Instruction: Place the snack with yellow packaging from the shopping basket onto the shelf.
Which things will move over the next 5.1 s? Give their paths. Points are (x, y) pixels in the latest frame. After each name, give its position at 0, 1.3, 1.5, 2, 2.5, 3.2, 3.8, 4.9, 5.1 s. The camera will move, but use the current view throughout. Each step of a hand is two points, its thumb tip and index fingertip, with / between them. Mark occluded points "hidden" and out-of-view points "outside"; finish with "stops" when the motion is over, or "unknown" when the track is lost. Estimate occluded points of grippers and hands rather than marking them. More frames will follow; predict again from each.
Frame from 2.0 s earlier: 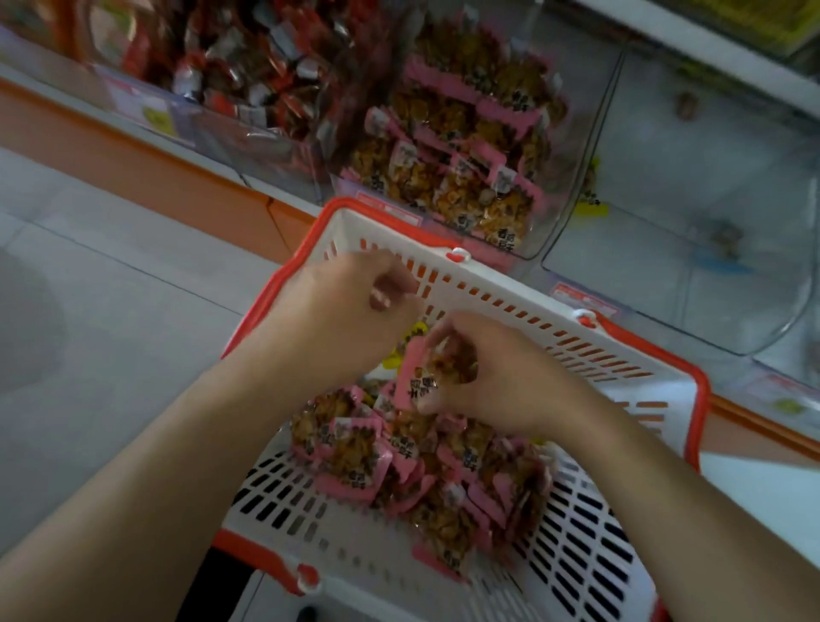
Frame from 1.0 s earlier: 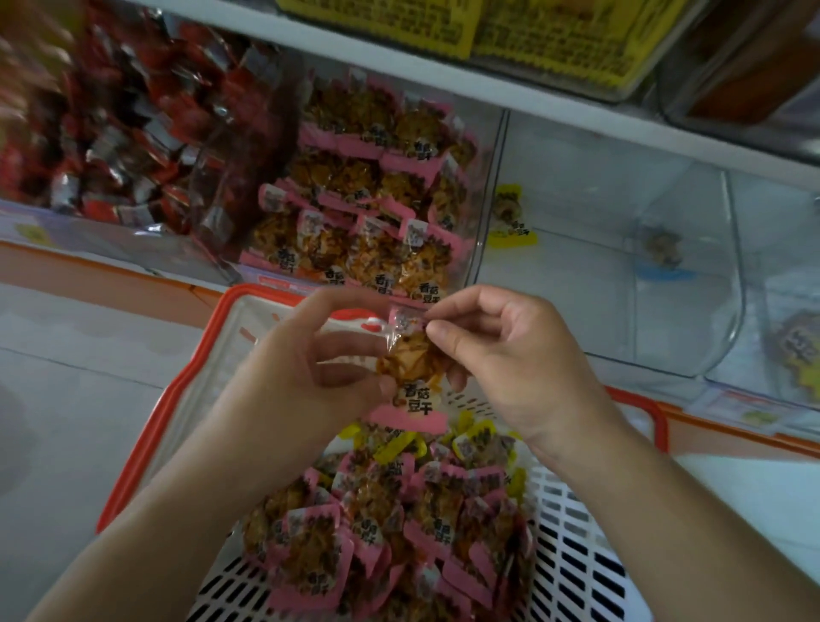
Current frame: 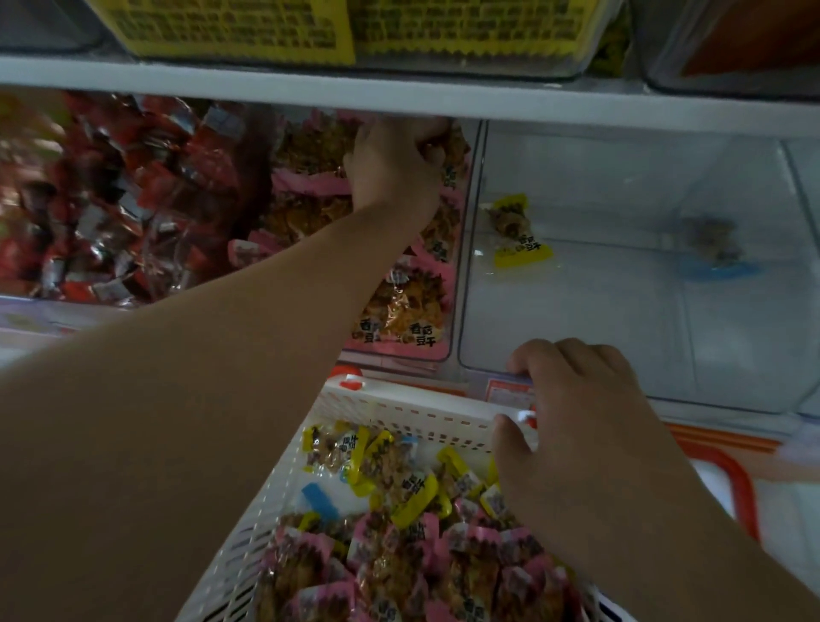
pink-edged dried tofu snack packet: hidden hidden hidden (373, 491) (361, 394) (303, 194) (285, 206) (278, 209) (278, 209)
pink-edged dried tofu snack packet: hidden hidden hidden hidden hidden hidden hidden (260, 534) (244, 527)
left hand: (429, 145)/(436, 116) (172, 570)/(196, 440) (189, 539)/(192, 434) (341, 515)/(340, 495) (316, 398)/(313, 381) (149, 354)/(154, 341) (117, 366)/(138, 349) (91, 431)/(106, 385) (187, 431)/(200, 429)
right hand: (485, 396)/(497, 343) (469, 606)/(445, 494) (462, 614)/(446, 491) (320, 558)/(334, 483) (345, 433)/(326, 343) (283, 200)/(280, 166) (282, 196)/(266, 148) (245, 540)/(265, 508) (247, 525)/(254, 482)

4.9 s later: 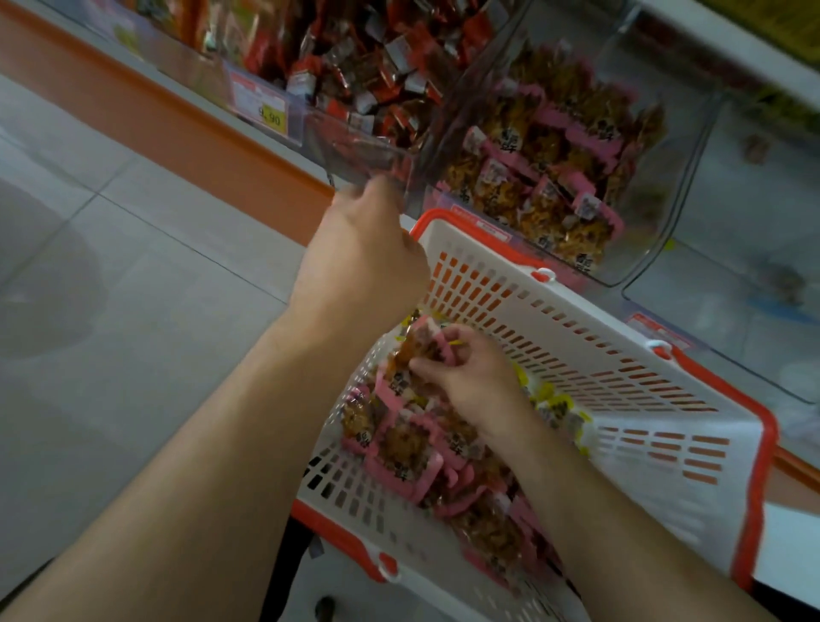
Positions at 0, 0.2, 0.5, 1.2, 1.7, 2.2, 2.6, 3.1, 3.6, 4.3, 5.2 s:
pink-edged dried tofu snack packet: (416, 359) (481, 336) (578, 314) (585, 118) (548, 125) (548, 127) (548, 127) (548, 127) (548, 127) (548, 127) hidden
pink-edged dried tofu snack packet: hidden hidden hidden hidden hidden hidden hidden (374, 403) (542, 307) (571, 277) (542, 127)
left hand: (396, 229)/(400, 199) (496, 254)/(495, 257) (561, 299)/(560, 288) (477, 218)/(500, 207) (470, 206)/(492, 194) (455, 195)/(481, 181) (401, 286)/(398, 267) (403, 279)/(398, 271) (562, 289)/(542, 279) (594, 270)/(599, 224) (578, 168)/(607, 122)
right hand: (408, 358)/(424, 343) (485, 335)/(496, 310) (583, 307)/(613, 265) (571, 128)/(604, 84) (542, 143)/(572, 110) (561, 138)/(587, 109) (420, 381)/(420, 360) (379, 398)/(379, 407) (577, 324)/(577, 315) (570, 311)/(599, 285) (674, 292)/(698, 258)

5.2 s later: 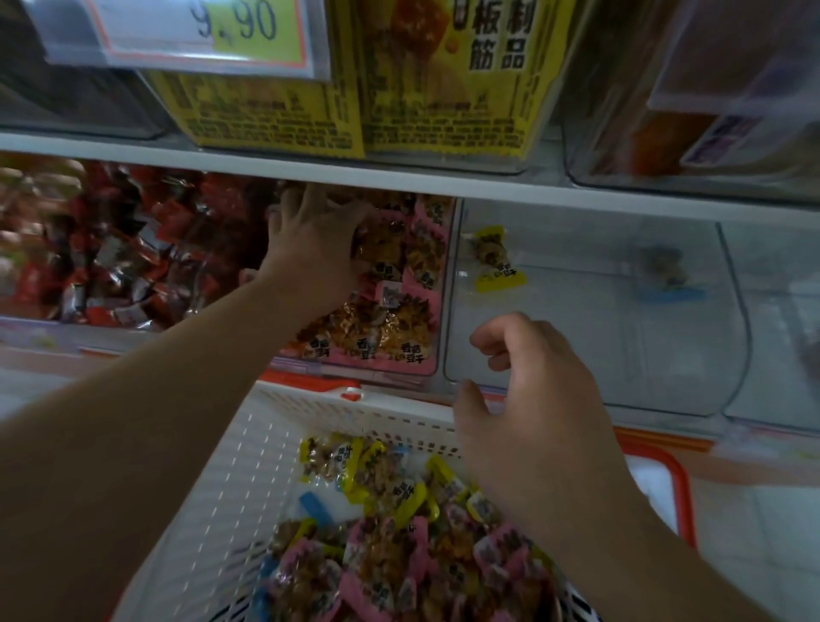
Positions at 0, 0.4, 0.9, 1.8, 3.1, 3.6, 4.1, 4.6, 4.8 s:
pink-edged dried tofu snack packet: hidden hidden hidden (334, 511) (409, 248) (420, 246) stops
pink-edged dried tofu snack packet: hidden hidden hidden hidden hidden hidden hidden (373, 531) (334, 545)
left hand: (365, 263)/(370, 212) (366, 259)/(371, 219) (192, 495)/(175, 401) (316, 501)/(322, 468) (410, 253)/(414, 210) (362, 279)/(375, 243) (203, 526)/(180, 476) (170, 443)/(166, 400) (274, 461)/(278, 456)
right hand: (456, 380)/(466, 331) (456, 379)/(466, 336) (400, 525)/(379, 523) (334, 513)/(318, 463) (478, 388)/(484, 347) (489, 386)/(487, 354) (398, 587)/(350, 519) (358, 552)/(357, 521) (295, 554)/(323, 490)

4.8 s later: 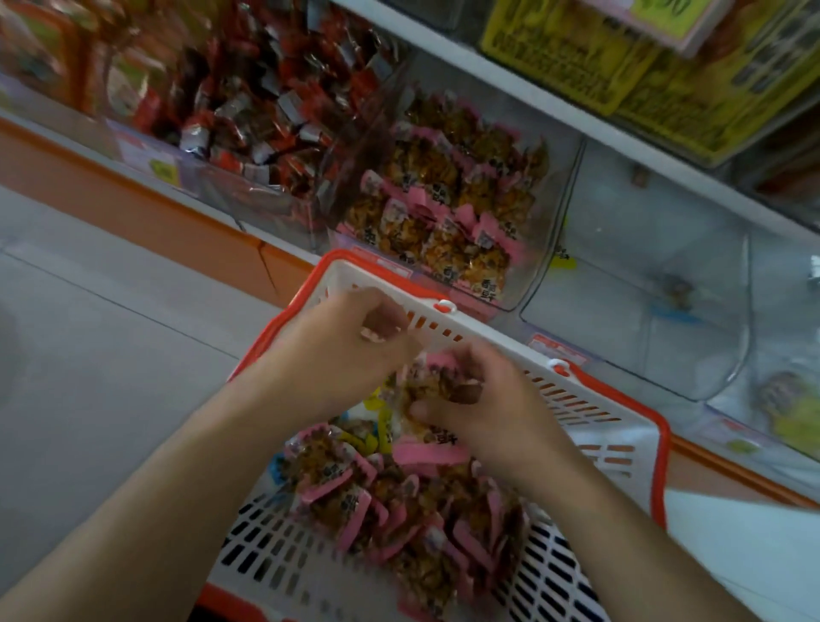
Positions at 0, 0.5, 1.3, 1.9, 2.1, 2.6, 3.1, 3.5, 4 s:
pink-edged dried tofu snack packet: (429, 408) (466, 364) (384, 206) stops
pink-edged dried tofu snack packet: hidden hidden hidden hidden hidden (314, 441) (357, 404) (458, 343) (460, 231)
left hand: (422, 326)/(415, 326) (480, 320)/(469, 325) (358, 304)/(327, 292) (355, 305)/(326, 289) (333, 299)/(320, 287) (306, 325)/(308, 310) (311, 258)/(331, 249) (442, 314)/(444, 311) (377, 254)/(392, 251)
right hand: (404, 403)/(430, 365) (481, 356)/(494, 341) (385, 204)/(408, 181) (381, 206)/(401, 165) (399, 195)/(416, 159) (300, 448)/(333, 434) (355, 390)/(369, 391) (481, 336)/(491, 328) (455, 232)/(480, 209)

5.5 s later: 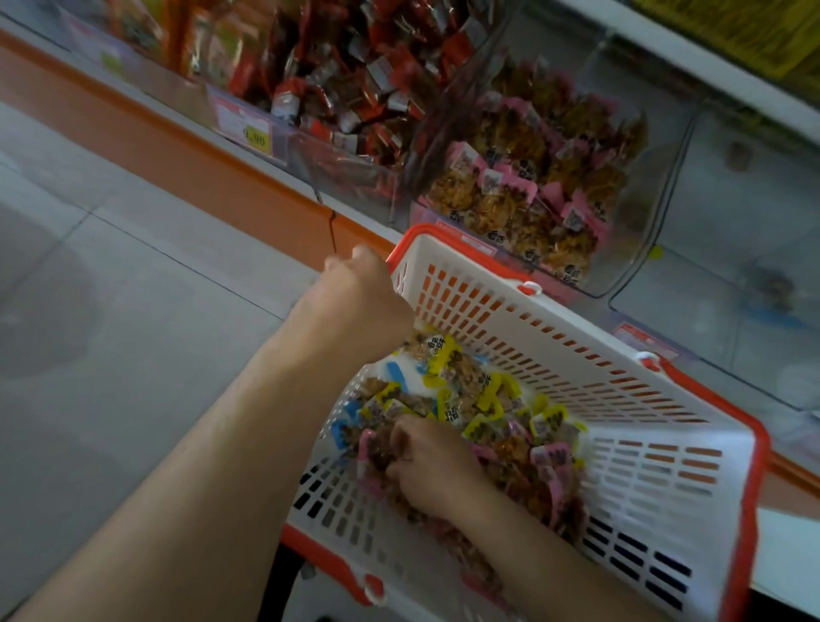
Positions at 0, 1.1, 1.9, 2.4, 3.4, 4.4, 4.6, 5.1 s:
pink-edged dried tofu snack packet: (381, 455) (536, 310) (518, 222) stops
pink-edged dried tofu snack packet: hidden hidden hidden hidden (431, 431) (592, 225) (578, 242) (572, 243)
left hand: (386, 301)/(372, 273) (554, 288)/(561, 271) (542, 212)/(536, 184) (498, 237)/(495, 202) (425, 278)/(429, 258) (584, 220)/(626, 179) (574, 234)/(611, 204) (567, 240)/(604, 202)
right hand: (392, 465)/(395, 451) (576, 324)/(586, 312) (653, 311)/(663, 288) (679, 328)/(670, 316) (458, 397)/(462, 402) (684, 304)/(690, 292) (687, 308)/(690, 295) (694, 314)/(693, 296)

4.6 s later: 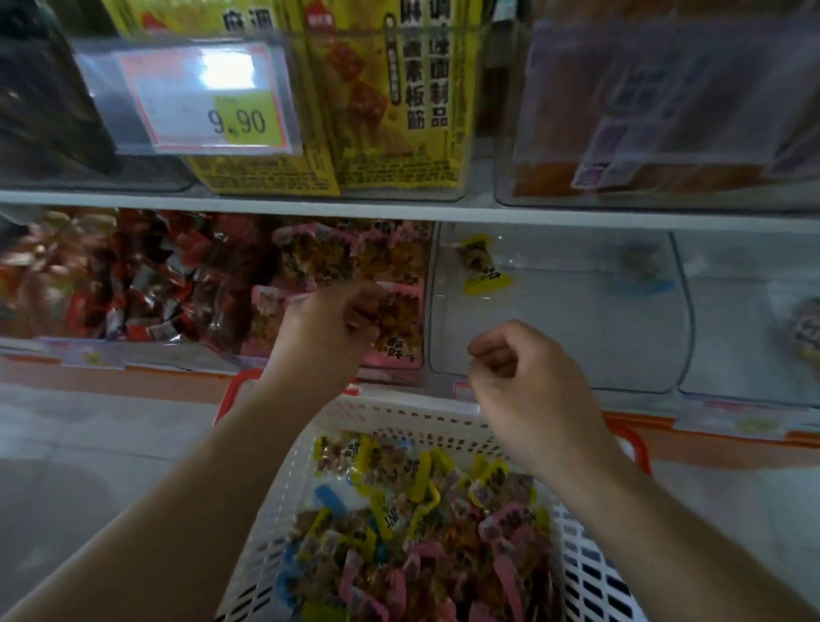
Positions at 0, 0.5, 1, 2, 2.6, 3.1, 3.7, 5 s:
pink-edged dried tofu snack packet: hidden hidden hidden (353, 471) (336, 393) (371, 421) (344, 351) hidden
left hand: (369, 326)/(386, 288) (359, 336)/(373, 292) (236, 512)/(204, 445) (349, 500)/(338, 471) (337, 415)/(316, 403) (348, 423)/(350, 406) (276, 375)/(275, 349) (228, 426)/(222, 412)
right hand: (476, 358)/(469, 347) (482, 362)/(470, 347) (507, 577)/(482, 550) (351, 450)/(350, 433) (360, 418)/(370, 387) (398, 365)/(365, 361) (353, 368)/(349, 326) (282, 329)/(262, 327)

